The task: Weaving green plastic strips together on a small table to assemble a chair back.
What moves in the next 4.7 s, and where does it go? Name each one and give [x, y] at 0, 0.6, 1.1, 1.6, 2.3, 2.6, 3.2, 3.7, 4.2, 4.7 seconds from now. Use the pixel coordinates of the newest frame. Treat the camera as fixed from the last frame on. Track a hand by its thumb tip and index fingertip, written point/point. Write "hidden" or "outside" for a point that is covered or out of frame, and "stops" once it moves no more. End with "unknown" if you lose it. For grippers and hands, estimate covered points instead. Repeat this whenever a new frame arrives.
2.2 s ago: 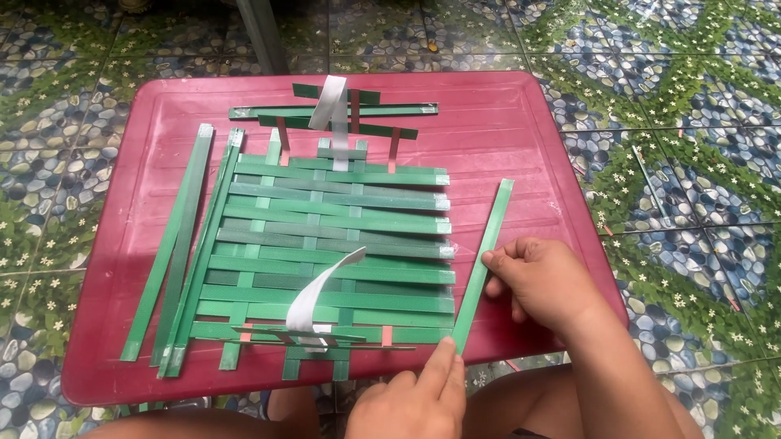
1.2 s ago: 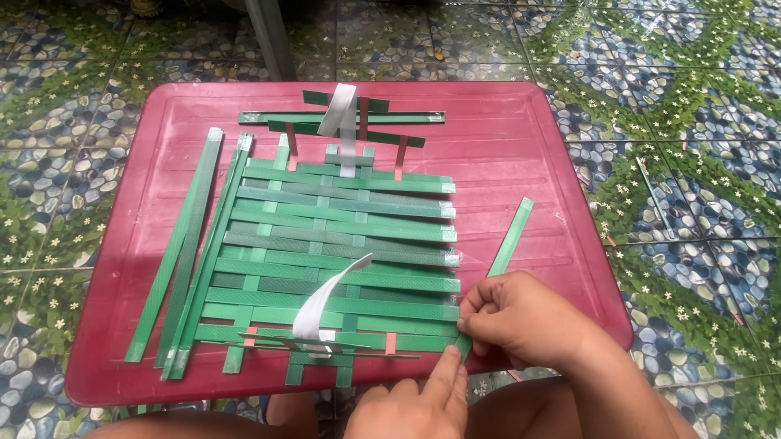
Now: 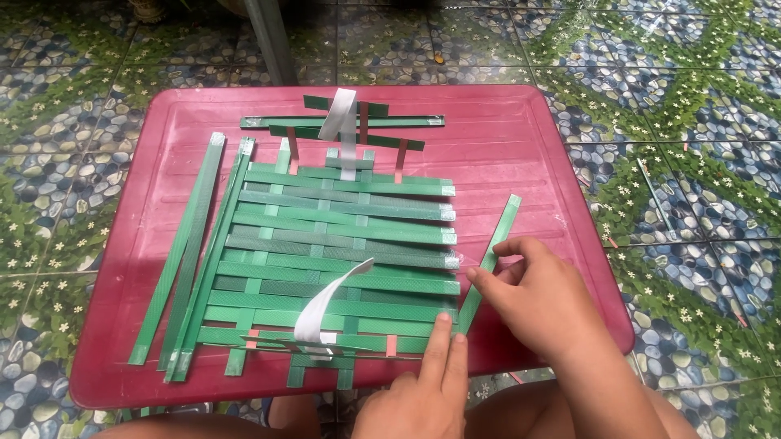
light green plastic strip: [470, 306] [470, 306] [472, 302] [474, 296] [482, 295] [474, 298] [464, 306] stops
left hand: [453, 406]/[452, 335] [455, 410]/[452, 335] [455, 406]/[452, 334] [450, 401]/[454, 335] [441, 385]/[454, 328] [445, 390]/[455, 330] stops
right hand: [470, 272]/[494, 258] [468, 266]/[499, 236] [467, 286]/[499, 180] [478, 271]/[494, 191] [508, 222]/[513, 200] [499, 220]/[505, 199] [466, 305]/[481, 304] [458, 299]/[469, 298] [463, 309]/[472, 306] [461, 306]/[477, 308]

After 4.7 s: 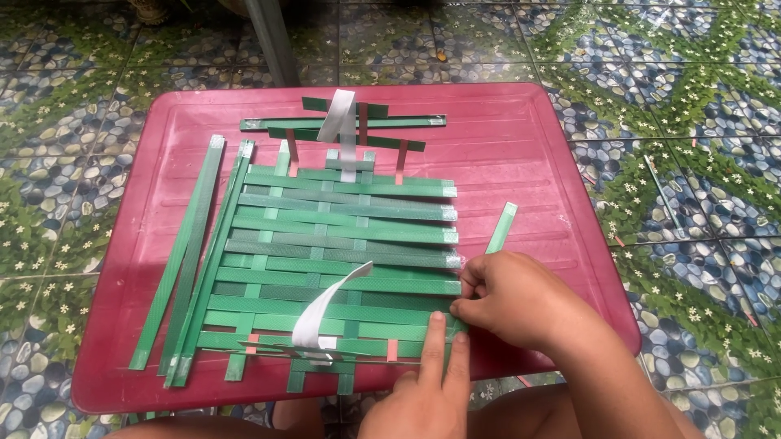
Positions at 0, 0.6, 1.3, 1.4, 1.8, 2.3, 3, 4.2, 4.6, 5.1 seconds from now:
left hand: [449, 392]/[455, 333] [445, 392]/[450, 333] [454, 388]/[454, 332] [451, 390]/[457, 331] [450, 394]/[457, 332] [450, 393]/[457, 331] [451, 392]/[459, 331] [450, 392]/[456, 332] [477, 407]/[479, 362] [438, 252]/[439, 254]
right hand: [464, 308]/[480, 311] [462, 305]/[483, 309] [484, 304]/[477, 287] [486, 299]/[474, 286] [465, 287]/[468, 291] [459, 290]/[461, 293] [464, 287]/[466, 287] [478, 285]/[463, 281] [456, 317]/[461, 255] [469, 327]/[484, 255]

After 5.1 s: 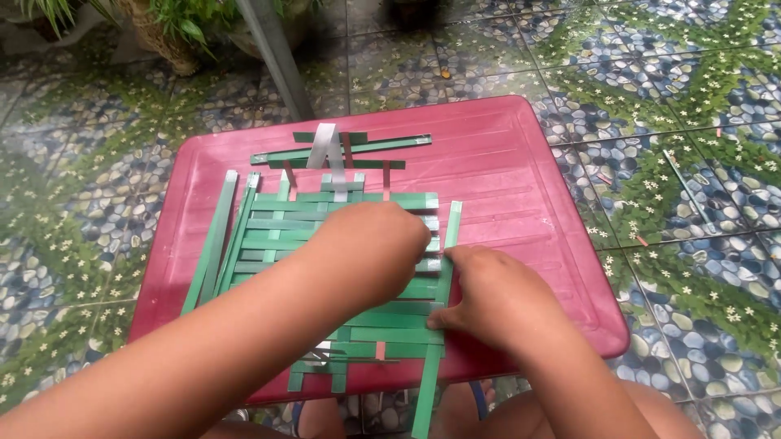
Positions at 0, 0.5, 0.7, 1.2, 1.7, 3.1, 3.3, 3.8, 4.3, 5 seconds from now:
left hand: [399, 259]/[401, 261] [412, 266]/[417, 265] [411, 267]/[417, 264] [423, 276]/[425, 267] [425, 282]/[423, 272] [425, 281]/[421, 276] [424, 280]/[420, 274] [425, 286]/[421, 279] [409, 265]/[419, 257] [413, 258]/[415, 258]
right hand: [435, 326]/[451, 260] [442, 328]/[459, 255] [440, 327]/[461, 257] [440, 327]/[461, 271] [445, 327]/[463, 275] [445, 324]/[461, 269] [446, 325]/[460, 270] [443, 324]/[457, 256] [441, 330]/[460, 245] [445, 331]/[461, 253]

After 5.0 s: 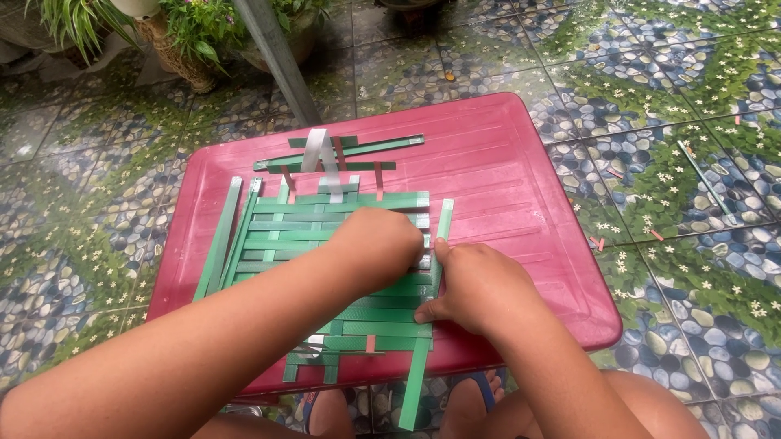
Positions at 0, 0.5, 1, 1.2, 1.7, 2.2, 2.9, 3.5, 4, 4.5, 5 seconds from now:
left hand: [399, 255]/[401, 256] [399, 259]/[404, 262] [399, 264]/[409, 267] [396, 262]/[403, 267] [403, 245]/[407, 246] [403, 248]/[407, 243] [402, 254]/[405, 247] [409, 255]/[410, 241] [413, 258]/[415, 243] stops

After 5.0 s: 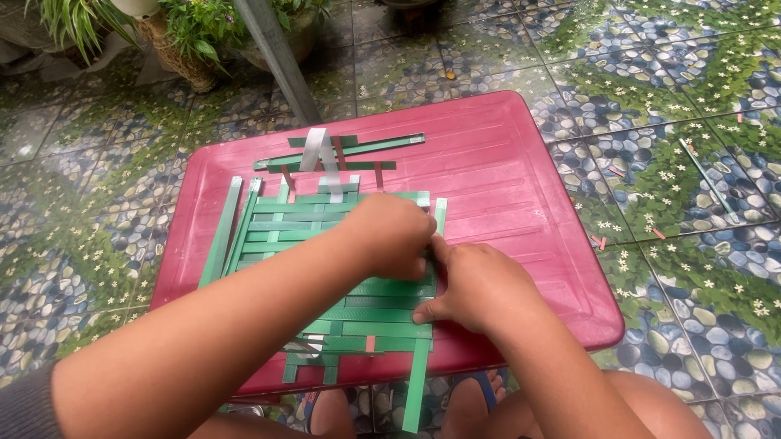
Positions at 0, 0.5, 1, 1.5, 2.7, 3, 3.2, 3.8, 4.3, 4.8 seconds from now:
left hand: [414, 259]/[415, 248] [397, 245]/[412, 242] [401, 239]/[403, 242] [398, 237]/[401, 240] [407, 238]/[417, 238] [410, 239]/[419, 240] [406, 240]/[418, 244] [407, 228]/[410, 223] [411, 239]/[412, 232] [409, 233]/[410, 227]

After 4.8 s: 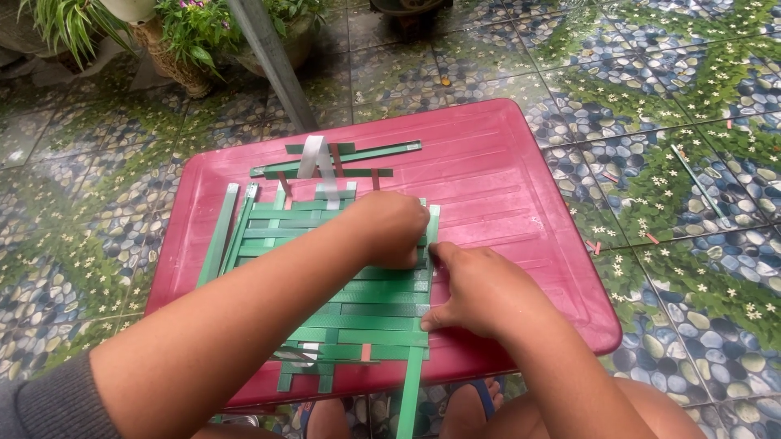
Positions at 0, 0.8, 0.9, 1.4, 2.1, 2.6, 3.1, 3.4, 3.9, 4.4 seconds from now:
left hand: [408, 240]/[409, 235] [394, 233]/[405, 226] [394, 233]/[406, 226] [398, 233]/[411, 227] [399, 236]/[414, 228] [399, 241]/[413, 228] [400, 239]/[414, 226] [403, 225]/[411, 218] [407, 213]/[408, 212] [412, 221]/[414, 215]

